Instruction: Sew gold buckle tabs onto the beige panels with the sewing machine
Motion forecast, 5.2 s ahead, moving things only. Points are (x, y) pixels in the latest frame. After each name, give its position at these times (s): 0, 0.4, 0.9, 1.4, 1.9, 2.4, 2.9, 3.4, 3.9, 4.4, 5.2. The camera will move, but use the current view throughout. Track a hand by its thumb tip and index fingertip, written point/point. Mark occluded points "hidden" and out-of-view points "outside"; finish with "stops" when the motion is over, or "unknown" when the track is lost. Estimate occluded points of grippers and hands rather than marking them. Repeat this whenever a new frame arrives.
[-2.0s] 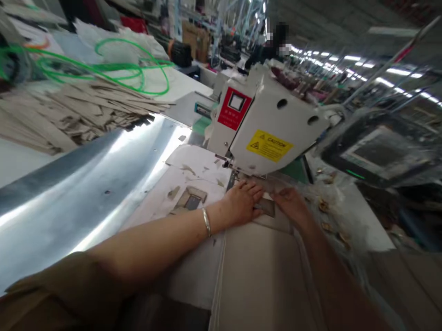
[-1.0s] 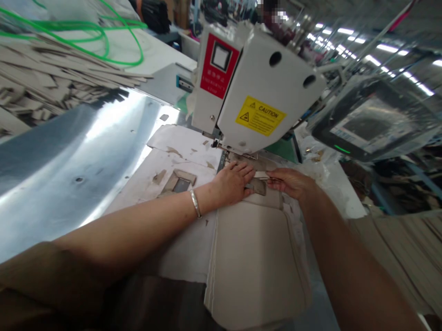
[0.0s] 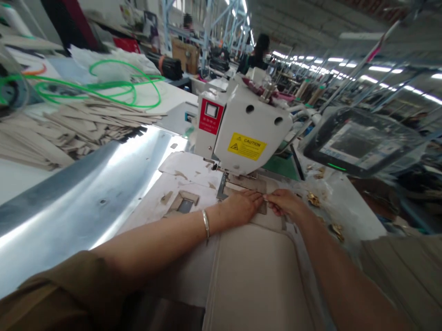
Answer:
beige rounded panel: (261, 215) (257, 209) (258, 212) (258, 212) (256, 211) (248, 209) (226, 202) (223, 197) (244, 203) (255, 207) (396, 293)
beige tab with gold buckle: (261, 197) (252, 193) (253, 193) (253, 193) (250, 193) (242, 190) (223, 183) (220, 178) (241, 186) (249, 188) (394, 285)
left hand: (257, 209)/(265, 199) (238, 205)/(238, 191) (249, 210)/(238, 195) (254, 212)/(238, 195) (243, 211)/(233, 195) (233, 208)/(225, 194) (214, 196)/(204, 186) (212, 191)/(203, 180) (226, 206)/(223, 191) (237, 219)/(233, 209) (257, 257)/(259, 246)
right hand: (262, 196)/(268, 199) (262, 195)/(267, 199) (262, 195)/(267, 199) (262, 195)/(267, 199) (266, 198)/(268, 199) (259, 195)/(261, 197) (239, 189)/(240, 191) (237, 184)/(236, 186) (255, 191)/(257, 191) (265, 194)/(268, 195) (400, 272)/(406, 280)

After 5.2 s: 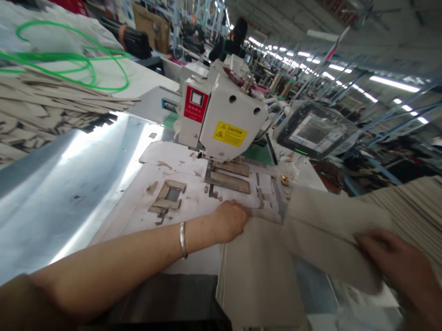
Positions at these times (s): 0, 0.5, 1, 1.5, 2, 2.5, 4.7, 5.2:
beige rounded panel: (260, 274) (263, 268) (254, 220) (248, 192) (238, 188) stops
left hand: (242, 230)/(243, 222) (243, 226)/(242, 220) (246, 271)/(248, 246) (238, 242)/(233, 211) (231, 233)/(222, 204) (229, 224)/(226, 203) (218, 219)/(208, 211) outside
right hand: (339, 223)/(342, 228) (293, 247)/(289, 236) unknown

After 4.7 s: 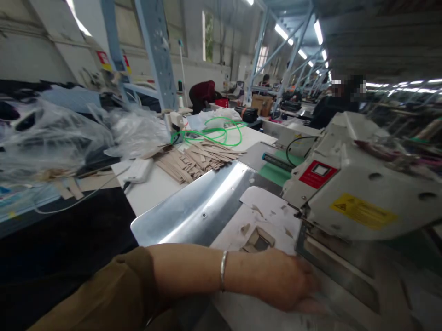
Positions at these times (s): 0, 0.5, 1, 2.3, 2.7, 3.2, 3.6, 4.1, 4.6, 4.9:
beige tab with gold buckle: hidden (188, 165) (231, 169) (382, 294) (370, 280) (361, 270) stops
left hand: (328, 321)/(305, 292) (184, 165)/(186, 168) (229, 172)/(230, 176) (381, 297)/(379, 291) (364, 307)/(360, 267) (359, 295)/(351, 259) (357, 292)/(351, 261) (356, 290)/(350, 259) unknown

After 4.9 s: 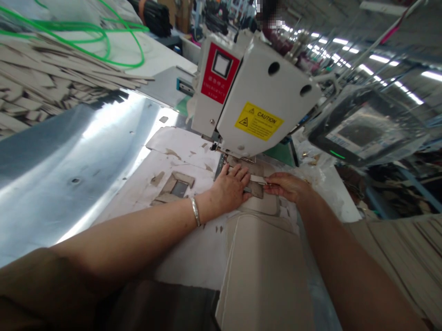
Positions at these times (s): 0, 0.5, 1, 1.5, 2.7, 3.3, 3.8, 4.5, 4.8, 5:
beige rounded panel: (256, 197) (256, 197) (266, 199) (265, 197) (241, 186) (220, 174) (246, 182) (264, 190) (258, 192) (295, 201)
beige tab with gold buckle: (256, 179) (256, 180) (257, 180) (251, 178) (232, 171) (216, 160) (237, 168) (247, 173) (250, 174) (288, 190)
left hand: (252, 193)/(251, 175) (253, 193)/(251, 175) (252, 193)/(254, 177) (247, 195)/(242, 180) (221, 182)/(214, 174) (206, 166)/(196, 163) (218, 178)/(219, 173) (233, 195)/(233, 193) (254, 235)/(251, 221) (254, 238)/(252, 226)
right hand: (265, 180)/(268, 178) (264, 181)/(267, 180) (262, 181)/(266, 184) (262, 181)/(265, 183) (247, 176)/(249, 178) (232, 167)/(231, 169) (251, 175)/(252, 175) (264, 179)/(266, 180) (269, 180)/(272, 182) (309, 195)/(313, 200)

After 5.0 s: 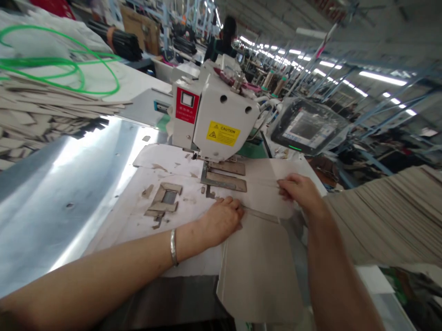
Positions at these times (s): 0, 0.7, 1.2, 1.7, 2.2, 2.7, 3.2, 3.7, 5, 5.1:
beige rounded panel: (258, 270) (263, 264) (285, 218) (238, 187) (232, 186) stops
left hand: (240, 227)/(238, 218) (238, 223)/(242, 219) (243, 235)/(244, 217) (233, 233)/(223, 204) (230, 230)/(221, 201) (228, 226)/(221, 206) (227, 224)/(220, 207) (226, 223)/(220, 208) (229, 213)/(232, 206) (229, 214)/(232, 207)
right hand: (278, 184)/(282, 187) (292, 241)/(292, 222) (292, 196)/(290, 195) (245, 169)/(243, 164) (257, 194)/(254, 184) (256, 212)/(254, 206) (256, 211)/(254, 207) (259, 211)/(257, 199) (297, 192)/(292, 191) (294, 190)/(289, 186)

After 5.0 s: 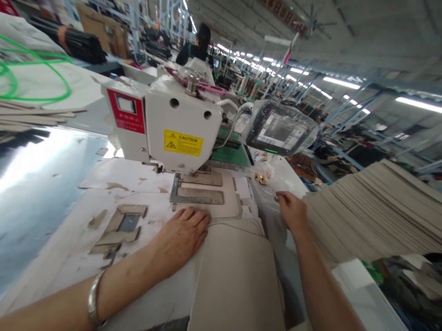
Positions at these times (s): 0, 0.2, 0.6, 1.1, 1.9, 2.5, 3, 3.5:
clear plastic bag of gold buckles: (269, 191) (270, 188) (260, 182) (259, 184) (256, 187) (264, 184) (258, 190) (250, 189)
left hand: (206, 231)/(210, 221) (206, 232)/(210, 222) (208, 239)/(204, 230) (173, 214)/(172, 218) stops
right hand: (278, 196)/(273, 195) (276, 193)/(271, 189) (263, 185)/(262, 187) unknown

